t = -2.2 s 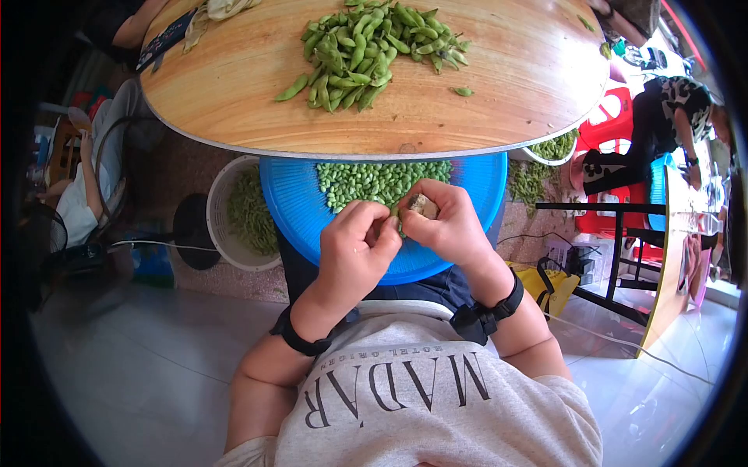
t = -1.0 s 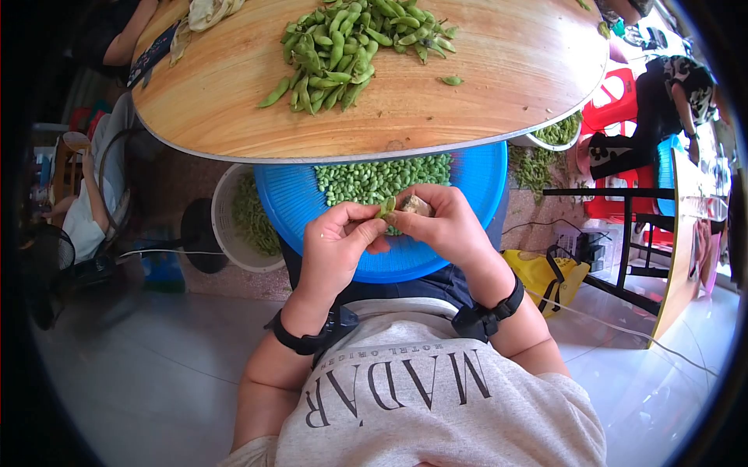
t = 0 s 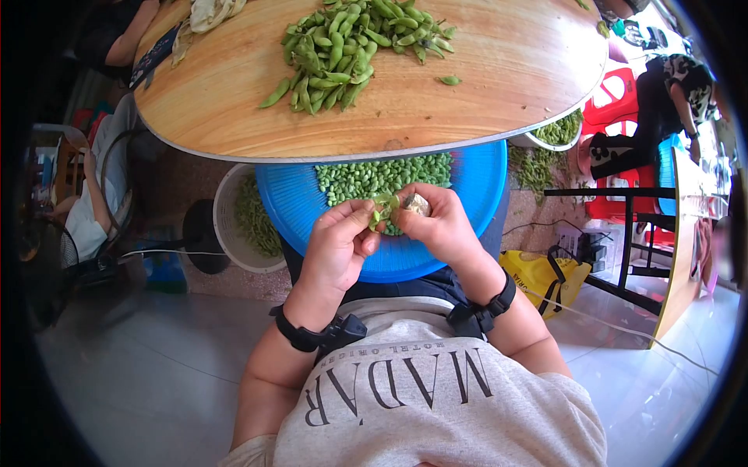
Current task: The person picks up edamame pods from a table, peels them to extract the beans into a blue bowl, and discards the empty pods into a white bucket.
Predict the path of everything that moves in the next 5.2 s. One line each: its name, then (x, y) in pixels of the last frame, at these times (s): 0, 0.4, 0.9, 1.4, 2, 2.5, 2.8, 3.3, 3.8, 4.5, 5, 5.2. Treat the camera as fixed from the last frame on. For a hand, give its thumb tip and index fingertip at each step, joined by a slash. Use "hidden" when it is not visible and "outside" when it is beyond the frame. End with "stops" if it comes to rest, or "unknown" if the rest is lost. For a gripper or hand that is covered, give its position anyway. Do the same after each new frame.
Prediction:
green edamame pod: hidden hidden hidden hidden hidden hidden hidden (415, 199) (405, 218) (400, 220) (390, 233) (378, 244)
left hand: (368, 203)/(374, 207) (375, 214)/(377, 204) (375, 221)/(373, 206) (370, 222)/(373, 206) (225, 216)/(215, 195) (324, 146)/(337, 111) (385, 158)/(388, 138) (414, 214)/(413, 195) (399, 225)/(397, 214) (394, 222)/(390, 216) (379, 228)/(386, 233) (371, 232)/(379, 238)
right hand: (395, 214)/(395, 214) (387, 214)/(390, 210) (391, 219)/(392, 209) (387, 219)/(381, 206) (404, 63)/(406, 53) (422, 68)/(417, 60) (415, 156)/(424, 141) (470, 174)/(455, 181) (418, 197)/(416, 230) (410, 202)/(407, 225) (387, 240)/(400, 224) (387, 248)/(389, 226)

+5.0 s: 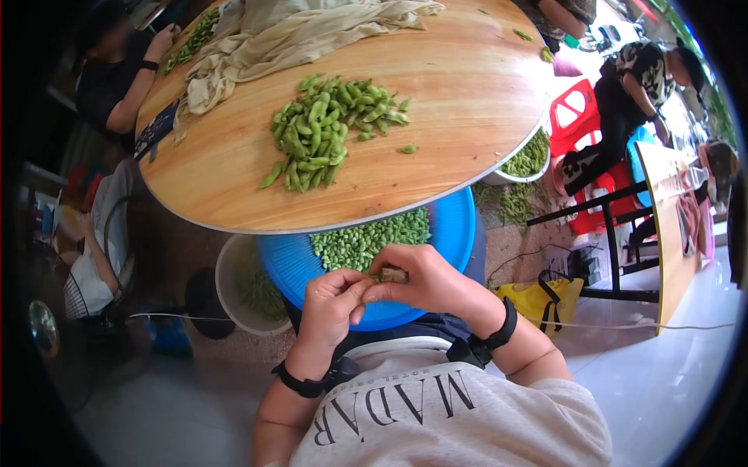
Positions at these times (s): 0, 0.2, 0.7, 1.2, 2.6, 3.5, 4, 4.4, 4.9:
green edamame pod: hidden hidden (365, 106) (344, 200) (357, 260) (375, 272) (385, 276) (392, 270) (386, 269)
left hand: (365, 278)/(371, 282) (359, 283)/(367, 287) (255, 275)/(246, 259) (346, 208)/(362, 196) (349, 247)/(361, 251) (371, 264)/(376, 268) (379, 279)/(382, 281) (379, 268)/(382, 272) (389, 259)/(392, 263)
right hand: (372, 287)/(381, 273) (372, 292)/(372, 275) (376, 123)/(378, 117) (372, 221)/(371, 210) (362, 251)/(371, 259) (381, 272)/(379, 254) (398, 272)/(396, 263) (414, 266)/(409, 261) (413, 270)/(413, 261)

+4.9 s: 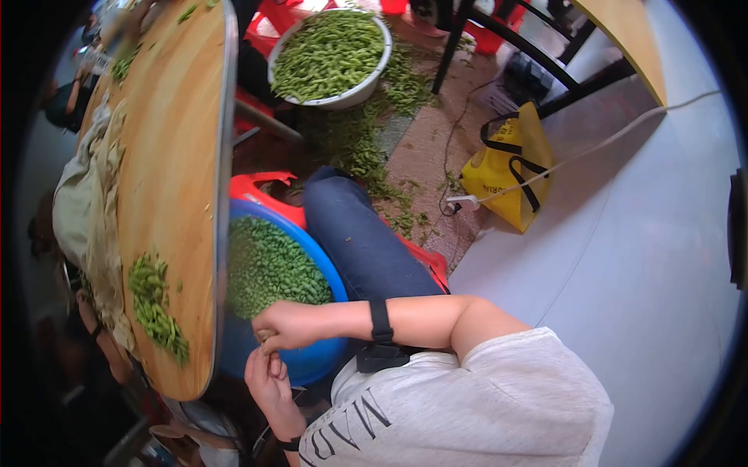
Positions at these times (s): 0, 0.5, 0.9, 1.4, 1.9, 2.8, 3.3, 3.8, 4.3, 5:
green edamame pod: (259, 361) (251, 369) (242, 366) (237, 386) hidden hidden hidden hidden hidden hidden
green edamame pod: hidden hidden hidden hidden (154, 281) (200, 375) (212, 390) (236, 390) (234, 369) (238, 365)
left hand: (259, 348)/(265, 346) (253, 372)/(255, 369) (246, 378)/(249, 378) (228, 389)/(231, 385) (226, 406)/(212, 405) (213, 380)/(207, 374) (224, 392)/(213, 392) (229, 391)/(235, 385) (232, 369)/(237, 366) (236, 365)/(242, 366)
right hand: (268, 352)/(268, 339) (261, 376)/(259, 365) (251, 364)/(245, 353) (232, 380)/(235, 375) (159, 290)/(159, 276) (180, 370)/(205, 379) (198, 388)/(221, 391) (229, 391)/(243, 386) (224, 365)/(245, 371) (237, 373)/(241, 367)

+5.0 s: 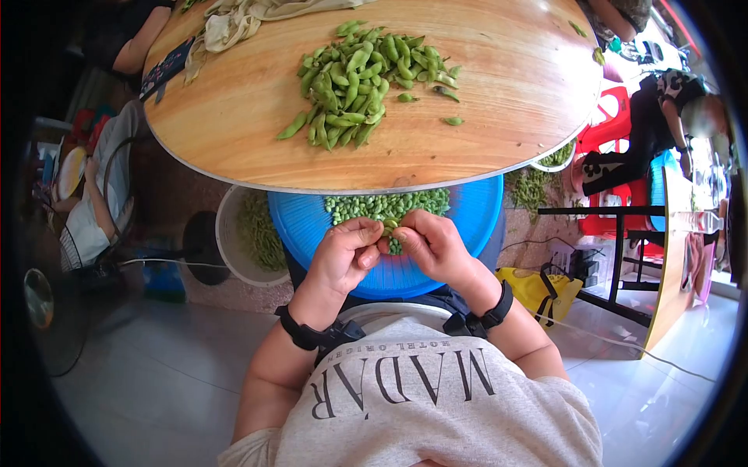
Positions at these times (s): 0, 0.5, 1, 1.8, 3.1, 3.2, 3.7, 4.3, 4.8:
green edamame pod: (389, 226) (386, 235) (386, 236) (323, 232) hidden hidden hidden hidden hidden
green edamame pod: hidden hidden hidden hidden (385, 185) (380, 184) (401, 201) (399, 220) (400, 224)
left hand: (372, 221)/(379, 229) (378, 239)/(372, 224) (382, 241)/(379, 226) (308, 231)/(312, 221) (384, 188)/(396, 183) (379, 188)/(392, 183) (395, 210)/(396, 188) (394, 232)/(395, 213) (392, 221)/(402, 222)
right hand: (396, 235)/(402, 234) (384, 249)/(392, 232) (391, 250)/(393, 236) (421, 237)/(422, 233) (463, 81)/(476, 89) (450, 67)/(468, 77) (414, 184)/(398, 211) (407, 210)/(398, 230) (404, 218)/(410, 235)

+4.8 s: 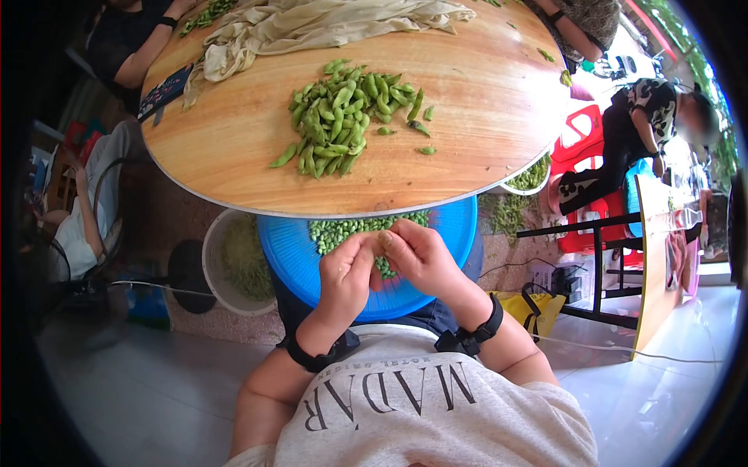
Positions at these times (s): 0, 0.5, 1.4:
green edamame pod: (381, 243) (375, 240) (379, 263)
left hand: (373, 240)/(383, 242) (370, 236)/(379, 236) (370, 271)/(375, 269)
right hand: (384, 237)/(390, 253) (400, 241)/(399, 254) (393, 260)/(390, 248)

